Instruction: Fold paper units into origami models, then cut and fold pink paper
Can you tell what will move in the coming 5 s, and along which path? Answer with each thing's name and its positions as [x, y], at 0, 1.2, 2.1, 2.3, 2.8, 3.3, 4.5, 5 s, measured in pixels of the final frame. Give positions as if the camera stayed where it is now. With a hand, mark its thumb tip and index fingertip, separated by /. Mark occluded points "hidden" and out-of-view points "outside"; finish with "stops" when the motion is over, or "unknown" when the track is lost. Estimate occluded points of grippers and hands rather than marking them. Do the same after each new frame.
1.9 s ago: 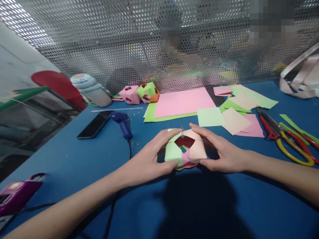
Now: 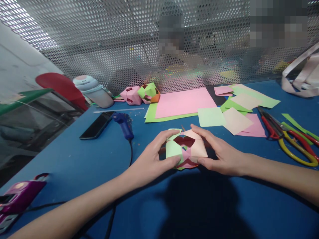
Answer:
multicolored origami ball (green, peach, pink and orange): [186, 149] [184, 150] [185, 155] [184, 157] [186, 156] [187, 157] [190, 157] [191, 156]
left hand: [181, 155]/[182, 133] [181, 157]/[172, 129] [176, 165]/[173, 135] [177, 170]/[172, 137] [187, 184]/[177, 135] [188, 194]/[177, 135] [186, 183]/[183, 143] [182, 197]/[173, 134]
right hand: [195, 161]/[189, 128] [194, 170]/[191, 128] [197, 188]/[198, 134] [198, 190]/[197, 138] [200, 182]/[192, 136] [201, 179]/[193, 135] [204, 176]/[197, 139] [206, 184]/[201, 129]

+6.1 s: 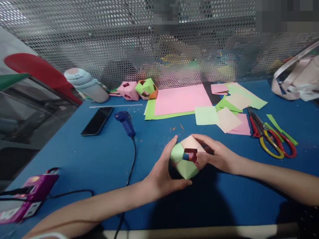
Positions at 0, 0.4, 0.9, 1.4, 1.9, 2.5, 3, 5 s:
multicolored origami ball (green, peach, pink and orange): [188, 157] [191, 150] [188, 151] [188, 147] [187, 146] [186, 148] [185, 148] [180, 111]
left hand: [189, 181]/[175, 139] [185, 174]/[179, 147] [181, 159]/[181, 134] [184, 163]/[176, 130] [181, 160]/[177, 130] [181, 161]/[180, 134] [182, 157]/[181, 136] [167, 96]/[168, 90]
right hand: [197, 154]/[190, 136] [198, 148]/[191, 130] [195, 147]/[186, 129] [193, 163]/[191, 124] [192, 162]/[189, 130] [195, 171]/[190, 133] [191, 147]/[186, 131] [188, 91]/[181, 96]

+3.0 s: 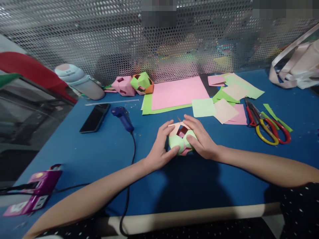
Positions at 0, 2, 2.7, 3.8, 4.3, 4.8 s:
multicolored origami ball (green, peach, pink and orange): [182, 139] [176, 104] [173, 102] [174, 102] [174, 103] [172, 103]
left hand: [179, 148]/[177, 127] [162, 89]/[163, 83] [174, 103]/[174, 94] [182, 111]/[179, 100] [180, 111]/[177, 99] [174, 110]/[171, 98]
right hand: [187, 138]/[182, 122] [183, 83]/[177, 89] [178, 95]/[175, 86] [181, 90]/[176, 88] [179, 92]/[176, 87] [177, 106]/[173, 91]

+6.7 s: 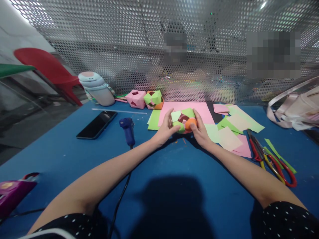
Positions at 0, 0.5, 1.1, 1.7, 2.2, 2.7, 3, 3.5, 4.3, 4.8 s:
multicolored origami ball (green, peach, pink and orange): [183, 121] [182, 125] [183, 132] [183, 133] [183, 134] [182, 136] [182, 138] [182, 137] [182, 132] [183, 133]
left hand: [182, 126]/[176, 109] [179, 124]/[175, 111] [178, 124]/[180, 119] [183, 132]/[180, 118] [176, 123]/[176, 116] [176, 127]/[180, 126] [179, 131]/[183, 127] [177, 134]/[180, 121] [180, 127]/[179, 120] [185, 135]/[181, 122]
right hand: [190, 124]/[192, 108] [188, 125]/[190, 111] [186, 127]/[185, 117] [187, 129]/[185, 116] [190, 123]/[186, 115] [188, 127]/[183, 123] [187, 130]/[181, 125] [190, 126]/[182, 123] [188, 122]/[186, 117] [190, 125]/[186, 118]

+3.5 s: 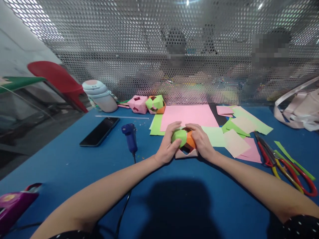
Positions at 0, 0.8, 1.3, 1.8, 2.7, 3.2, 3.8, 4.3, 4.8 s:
multicolored origami ball (green, peach, pink and orange): [185, 143] [186, 137] [187, 138] [186, 138] [185, 138] [185, 138] [184, 137] [182, 134] [184, 128]
left hand: [180, 139]/[182, 126] [183, 132]/[181, 124] [188, 140]/[184, 126] [187, 137]/[182, 126] [187, 137]/[181, 126] [184, 136]/[180, 124] [183, 133]/[179, 124] [173, 115]/[185, 121] unknown
right hand: [193, 130]/[185, 127] [191, 126]/[189, 121] [193, 129]/[189, 122] [192, 133]/[188, 125] [192, 134]/[188, 127] [191, 134]/[188, 126] [187, 137]/[190, 122] [184, 144]/[186, 115] [188, 131]/[191, 110]

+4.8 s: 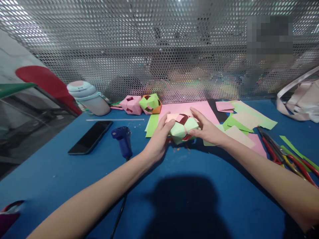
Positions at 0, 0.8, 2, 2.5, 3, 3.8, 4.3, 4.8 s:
multicolored origami ball (green, peach, pink and orange): [182, 128] [185, 129] [182, 133] [181, 130] [182, 128] [182, 126] [183, 129] [179, 110]
right hand: [186, 131]/[188, 107] [189, 129]/[188, 111] [187, 137]/[183, 115] [188, 138]/[183, 116] [189, 129]/[188, 110] [188, 127]/[187, 111] [189, 127]/[187, 112] [184, 109]/[185, 96]

